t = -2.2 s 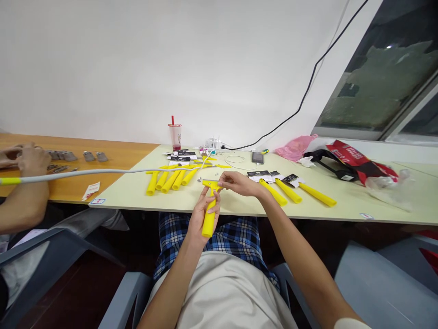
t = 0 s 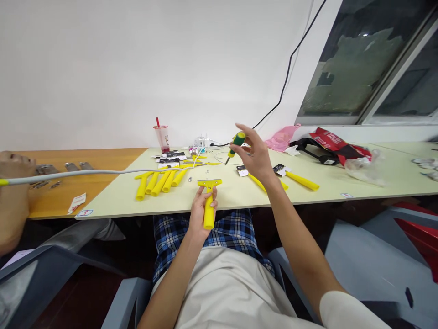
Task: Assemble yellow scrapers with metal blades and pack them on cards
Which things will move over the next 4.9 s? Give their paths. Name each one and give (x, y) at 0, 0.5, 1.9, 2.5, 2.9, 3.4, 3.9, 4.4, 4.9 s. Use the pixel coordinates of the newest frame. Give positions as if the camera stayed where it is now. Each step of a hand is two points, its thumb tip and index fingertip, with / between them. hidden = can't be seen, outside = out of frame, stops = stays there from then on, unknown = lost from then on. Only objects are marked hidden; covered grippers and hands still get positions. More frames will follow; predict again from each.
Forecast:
yellow scraper: (209, 204) (219, 206) (216, 207) stops
green and yellow screwdriver: (235, 145) (219, 160) (212, 164) (217, 163) stops
left hand: (212, 193)/(203, 184) (221, 194)/(211, 186) (220, 196)/(210, 187) stops
right hand: (232, 146)/(234, 125) (216, 158)/(212, 145) (211, 165)/(203, 150) (207, 166)/(208, 146) (208, 167)/(207, 144) (213, 167)/(208, 144) (213, 167)/(210, 145) (212, 166)/(210, 149) (213, 169)/(210, 151)

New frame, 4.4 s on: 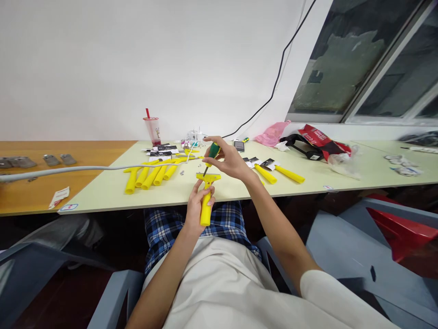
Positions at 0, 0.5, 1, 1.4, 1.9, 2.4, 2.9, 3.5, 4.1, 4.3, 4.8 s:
green and yellow screwdriver: (212, 154) (212, 155) (214, 156) (212, 155) (211, 155) (209, 155) (214, 149) (220, 147) (218, 149) (216, 148) (212, 152)
left hand: (210, 190)/(202, 178) (210, 189)/(201, 179) (210, 190)/(200, 179) (211, 190)/(200, 180) (209, 189)/(199, 179) (209, 189)/(199, 178) (209, 187)/(197, 176) (202, 187)/(192, 175) (204, 187)/(193, 174) (203, 186)/(191, 176) (206, 189)/(193, 180)
right hand: (204, 159)/(202, 142) (205, 162)/(202, 144) (203, 163)/(206, 147) (204, 160)/(206, 149) (205, 162)/(204, 148) (202, 164)/(201, 147) (207, 157)/(206, 140) (214, 154)/(212, 135) (207, 157)/(211, 138) (211, 154)/(207, 136) (206, 160)/(201, 138)

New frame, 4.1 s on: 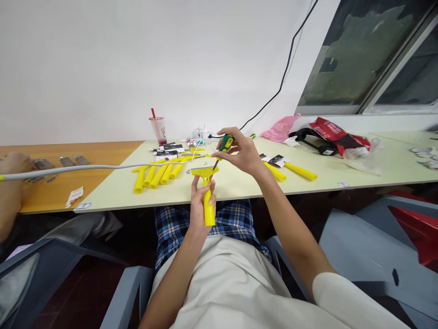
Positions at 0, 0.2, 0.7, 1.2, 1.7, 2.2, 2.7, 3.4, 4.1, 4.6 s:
right hand: (213, 156)/(216, 136) (216, 152)/(211, 134) (212, 158)/(206, 136) (211, 160)/(208, 142) stops

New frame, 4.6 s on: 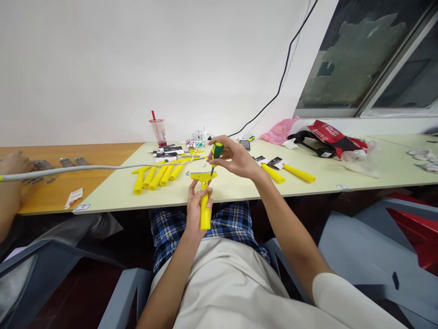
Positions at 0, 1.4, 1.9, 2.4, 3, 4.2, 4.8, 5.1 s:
yellow scraper: (205, 201) (204, 181) (179, 178) (202, 173) (215, 94) (233, 149) stops
green and yellow screwdriver: (216, 153) (231, 144) (205, 139) (184, 135) (254, 150) (248, 154) (248, 159) (248, 160)
black and white packaging card: hidden hidden hidden (175, 145) (237, 150) (241, 142) (229, 146) (231, 143)
left hand: (208, 189)/(196, 177) (209, 170)/(208, 168) (179, 169)/(182, 168) (201, 166)/(209, 168) (219, 90)/(212, 94) (235, 147)/(231, 146) (229, 147)/(226, 144) (224, 138)/(228, 140)
right hand: (209, 162)/(208, 146) (218, 142)/(222, 144) unknown

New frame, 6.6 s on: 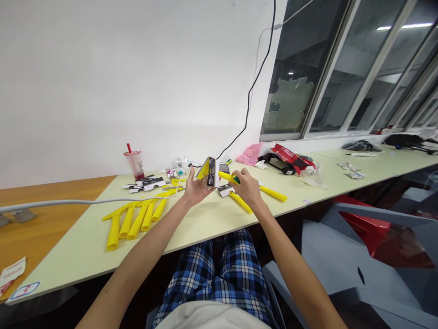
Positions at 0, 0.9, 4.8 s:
yellow scraper: (222, 175) (218, 196) hidden
green and yellow screwdriver: (236, 180) (226, 198) (230, 200)
black and white packaging card: (213, 172) (212, 186) (231, 182)
left hand: (196, 164)/(210, 169) (210, 182)/(203, 179) (184, 188)/(185, 186)
right hand: (231, 182)/(232, 176) (223, 205)/(220, 193) (216, 186)/(222, 189)

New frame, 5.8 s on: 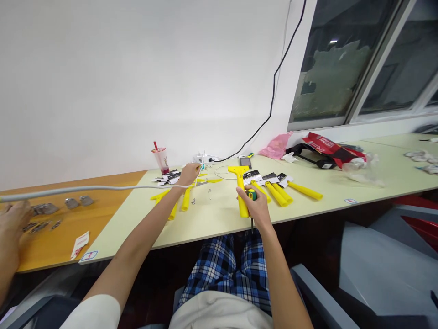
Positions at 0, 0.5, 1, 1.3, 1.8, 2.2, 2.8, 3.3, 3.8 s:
yellow scraper: (241, 189) (240, 191) (247, 194) (246, 194) (247, 193) (244, 195) (239, 198) stops
yellow clamp plate: hidden (212, 177) (238, 184) (228, 176) (225, 183) (232, 192) (226, 197) (227, 194) (228, 195)
metal blade: hidden (209, 182) (235, 191) (232, 191) (234, 188) (233, 186) (232, 195) stops
left hand: (201, 170)/(203, 170) (207, 176)/(204, 175) (231, 182)/(229, 179) (221, 176)/(218, 175) (223, 177)/(223, 175) (231, 186)/(229, 183) (230, 188)/(230, 183) (229, 186)/(227, 184) (232, 185)/(231, 185)
right hand: (237, 187)/(241, 192) (235, 186)/(239, 196) (238, 189)/(248, 191) (237, 191)/(247, 192) (239, 189)/(248, 192) (235, 191)/(243, 193) (230, 196)/(232, 192) (230, 197)/(234, 195) (228, 197)/(233, 197)

